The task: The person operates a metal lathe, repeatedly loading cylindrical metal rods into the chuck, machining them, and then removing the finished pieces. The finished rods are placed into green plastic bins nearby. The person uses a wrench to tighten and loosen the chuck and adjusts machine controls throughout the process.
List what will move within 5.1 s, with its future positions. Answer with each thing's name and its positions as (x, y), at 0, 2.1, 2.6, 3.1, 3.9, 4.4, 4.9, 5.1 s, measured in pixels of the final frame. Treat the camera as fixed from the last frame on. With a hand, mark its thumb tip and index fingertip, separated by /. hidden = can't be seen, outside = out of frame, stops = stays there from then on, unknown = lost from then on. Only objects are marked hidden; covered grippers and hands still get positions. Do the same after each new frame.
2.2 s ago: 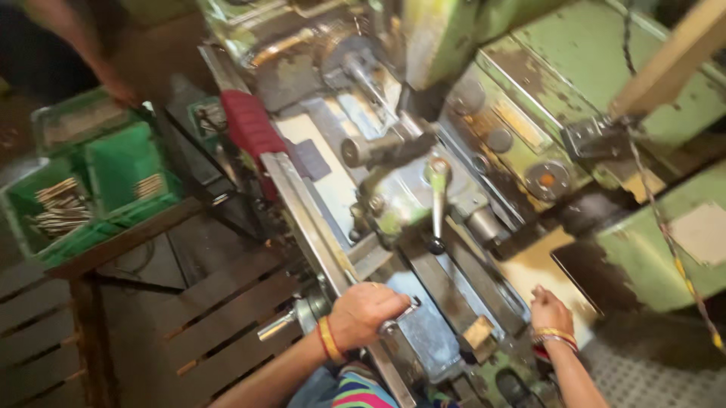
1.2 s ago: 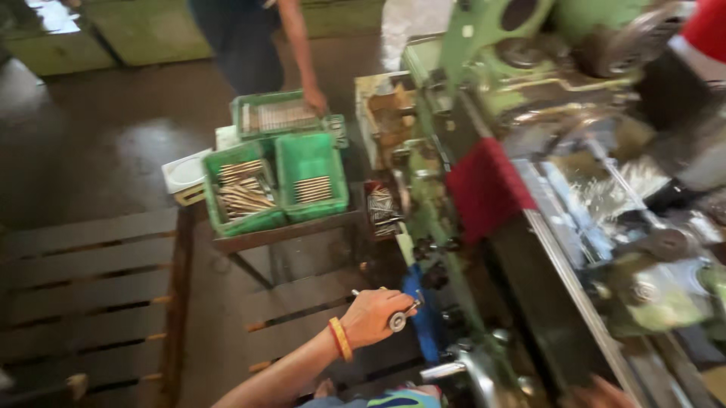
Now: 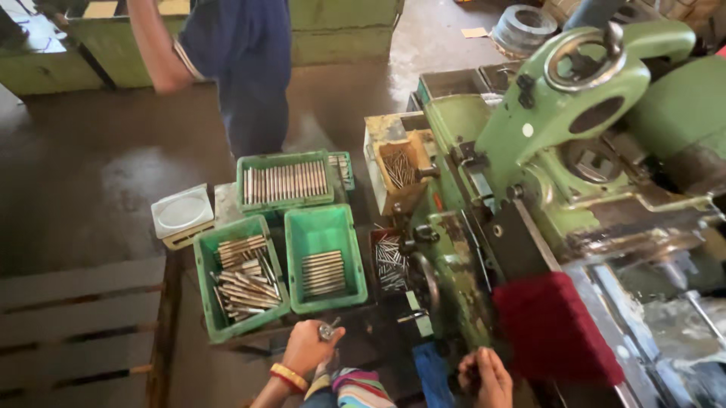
steel rod with drive clamp: (327, 333) (398, 253) (389, 250) (381, 262) (573, 320) (687, 358) (719, 338) (719, 340)
steel rod with drive clamp: (709, 321) (709, 321) (709, 321) (709, 321) (709, 321) (709, 321) (697, 332) (693, 337)
left hand: (345, 327)/(328, 338) (411, 266)/(399, 264) (401, 264)/(389, 262) (393, 279)/(381, 275) (567, 356)/(546, 326) (714, 336)/(697, 339) (720, 303)/(709, 309) (714, 304)/(700, 310)

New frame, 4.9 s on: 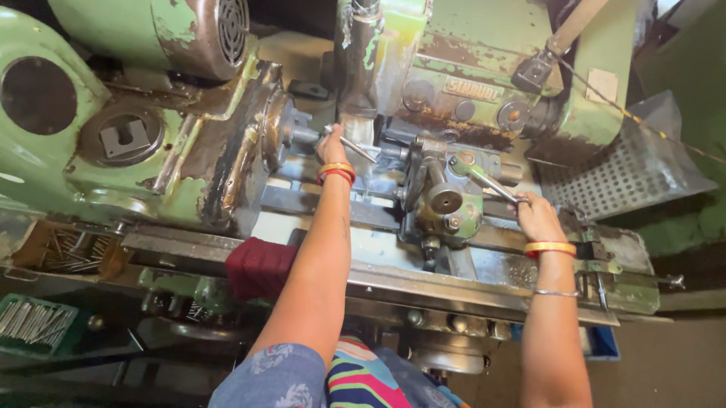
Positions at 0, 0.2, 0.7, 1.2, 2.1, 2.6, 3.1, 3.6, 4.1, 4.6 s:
steel rod with drive clamp: (351, 151) (352, 155) (354, 165) (355, 161) (363, 160) (110, 293) outside outside outside outside
flat U-shaped metal snap gauge: (125, 138) (125, 138) (125, 138) (125, 138) (125, 138) (125, 138) (125, 138) (161, 102) (70, 392) outside
left hand: (338, 114)/(342, 120) (339, 116)/(341, 125) (334, 126)/(342, 138) (327, 121)/(339, 127) (380, 177)/(376, 174) (126, 301)/(109, 300) outside outside outside (10, 394)/(60, 373)
right hand: (518, 197)/(514, 201) (511, 210)/(514, 211) (527, 195)/(528, 193) (510, 215)/(515, 218) (515, 330)/(519, 327) (522, 351)/(525, 337) (176, 210)/(168, 179) (163, 127)/(174, 124) (112, 369)/(84, 370) outside

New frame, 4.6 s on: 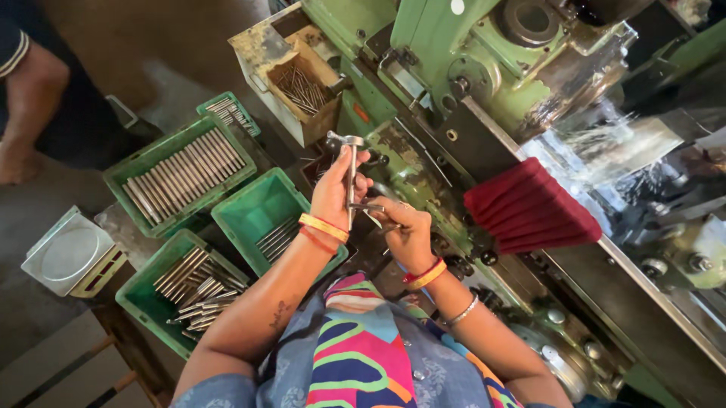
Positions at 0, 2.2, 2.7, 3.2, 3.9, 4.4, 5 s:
steel rod with drive clamp: (352, 181) (257, 178) (271, 237) (302, 222) (406, 249) (463, 283) (458, 290)
flat U-shaped metal snap gauge: (366, 207) (508, 170) (526, 32) stops
left hand: (344, 149)/(365, 159) (259, 158)/(281, 167) (277, 212)/(274, 211) (324, 213)/(314, 227) (423, 256)/(414, 262) (481, 290)/(466, 295) (475, 296)/(456, 299)
right hand: (384, 216)/(372, 201) (489, 183)/(495, 181) (532, 45)/(527, 29) (462, 316)/(473, 301) outside outside outside

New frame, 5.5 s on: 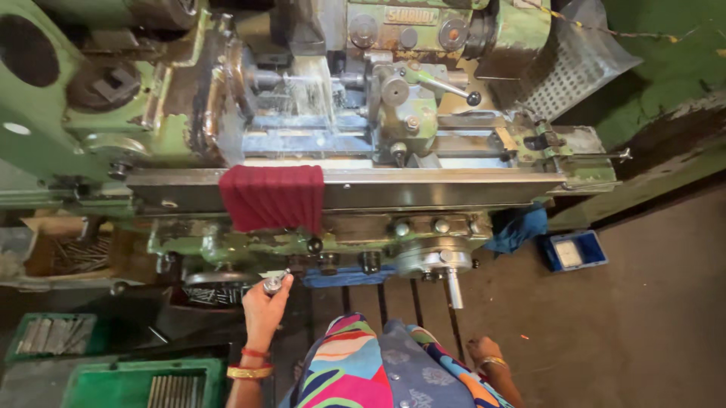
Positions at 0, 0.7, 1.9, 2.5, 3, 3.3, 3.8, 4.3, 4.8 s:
steel rod with drive clamp: (309, 79) (309, 79) (309, 79) (309, 79) (309, 79) (309, 79) (309, 79) (320, 75) (322, 98)
steel rod with drive clamp: (272, 286) (256, 243) (328, 87) (326, 81) (323, 80) (322, 79) (324, 80) (325, 80) (317, 90)
left hand: (289, 278)/(282, 288) (290, 241)/(269, 247) (316, 73)/(323, 83) (313, 67)/(319, 75) (312, 67)/(315, 74) (309, 65)/(313, 69) (312, 65)/(317, 74) (312, 65)/(317, 74) (303, 76)/(310, 84)
right hand: (462, 336)/(466, 336) (519, 245)/(518, 238) (474, 113)/(471, 103) (475, 108)/(474, 103) (475, 106)/(475, 103) (474, 107)/(473, 102) (476, 109)/(475, 103) (478, 105)/(477, 109) (479, 104)/(480, 105)

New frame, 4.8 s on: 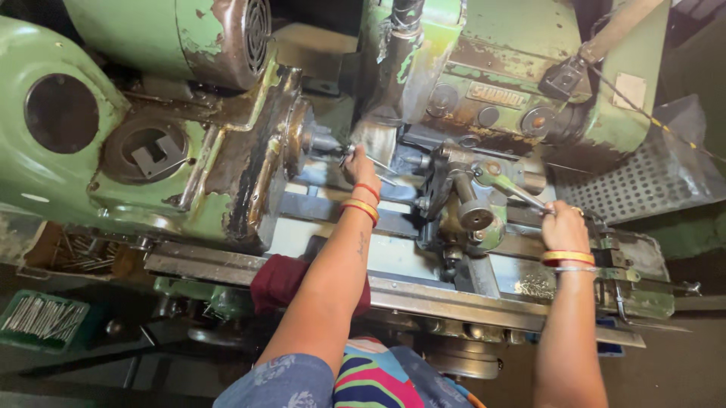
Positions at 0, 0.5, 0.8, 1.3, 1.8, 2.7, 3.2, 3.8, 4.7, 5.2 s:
steel rod with drive clamp: (379, 177) (372, 169) (370, 168) (372, 172) (342, 191) outside (171, 376) (178, 352) (186, 385) (249, 385)
flat U-shaped metal snap gauge: (157, 155) (157, 155) (157, 155) (157, 155) (157, 155) (164, 148) (203, 354) (289, 321) (318, 380) outside
left hand: (360, 135)/(364, 144) (348, 129)/(357, 134) (348, 122)/(356, 129) (359, 129)/(359, 138) (350, 197)/(337, 188) outside (145, 346)/(168, 326) (155, 324)/(185, 315) (166, 343)/(191, 352) (230, 351)/(254, 340)
right hand: (549, 210)/(548, 208) (543, 214)/(543, 215) (534, 222)/(536, 223) (672, 344)/(664, 335) (634, 367)/(616, 369) (175, 152)/(175, 147) (224, 346)/(216, 333) (293, 321)/(288, 324) (326, 378)/(319, 369) outside

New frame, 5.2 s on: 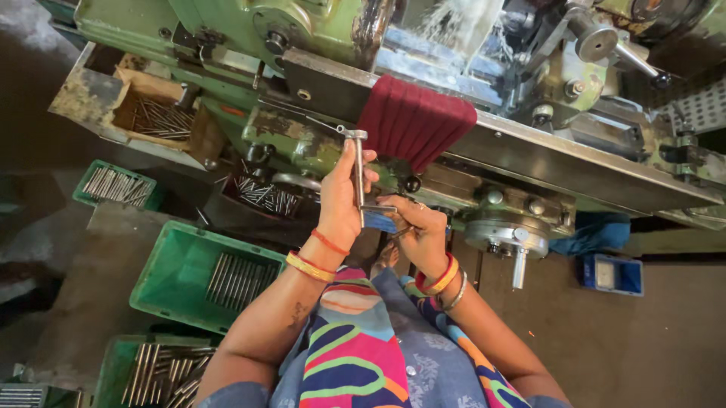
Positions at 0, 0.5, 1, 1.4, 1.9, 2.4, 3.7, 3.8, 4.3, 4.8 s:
steel rod with drive clamp: (360, 178) (337, 173) (246, 214) (214, 248) (327, 190) (337, 215) (423, 221) (410, 217) (329, 233) (287, 220)
flat U-shaped metal snap gauge: (379, 210) (402, 193) outside outside hidden hidden hidden hidden hidden hidden
silver feed lever on handwheel: (518, 270) (518, 270) (518, 270) (518, 270) (518, 270) (522, 242) hidden hidden hidden hidden
left hand: (347, 146)/(363, 146) (310, 131)/(335, 140) (255, 214)/(255, 219) (232, 241)/(218, 234) (339, 193)/(332, 177) (350, 216)/(339, 203) (433, 224)/(424, 201) (420, 221)/(406, 199) (337, 237)/(323, 215) (291, 229)/(274, 223)
right hand: (393, 209)/(385, 201) (422, 190)/(417, 184) (350, 7)/outside (302, 57)/(295, 53) (428, 276)/(434, 274) (519, 224)/(535, 205) (435, 206)/(429, 211) (424, 200)/(418, 205) (348, 215)/(349, 226) (306, 202)/(307, 206)

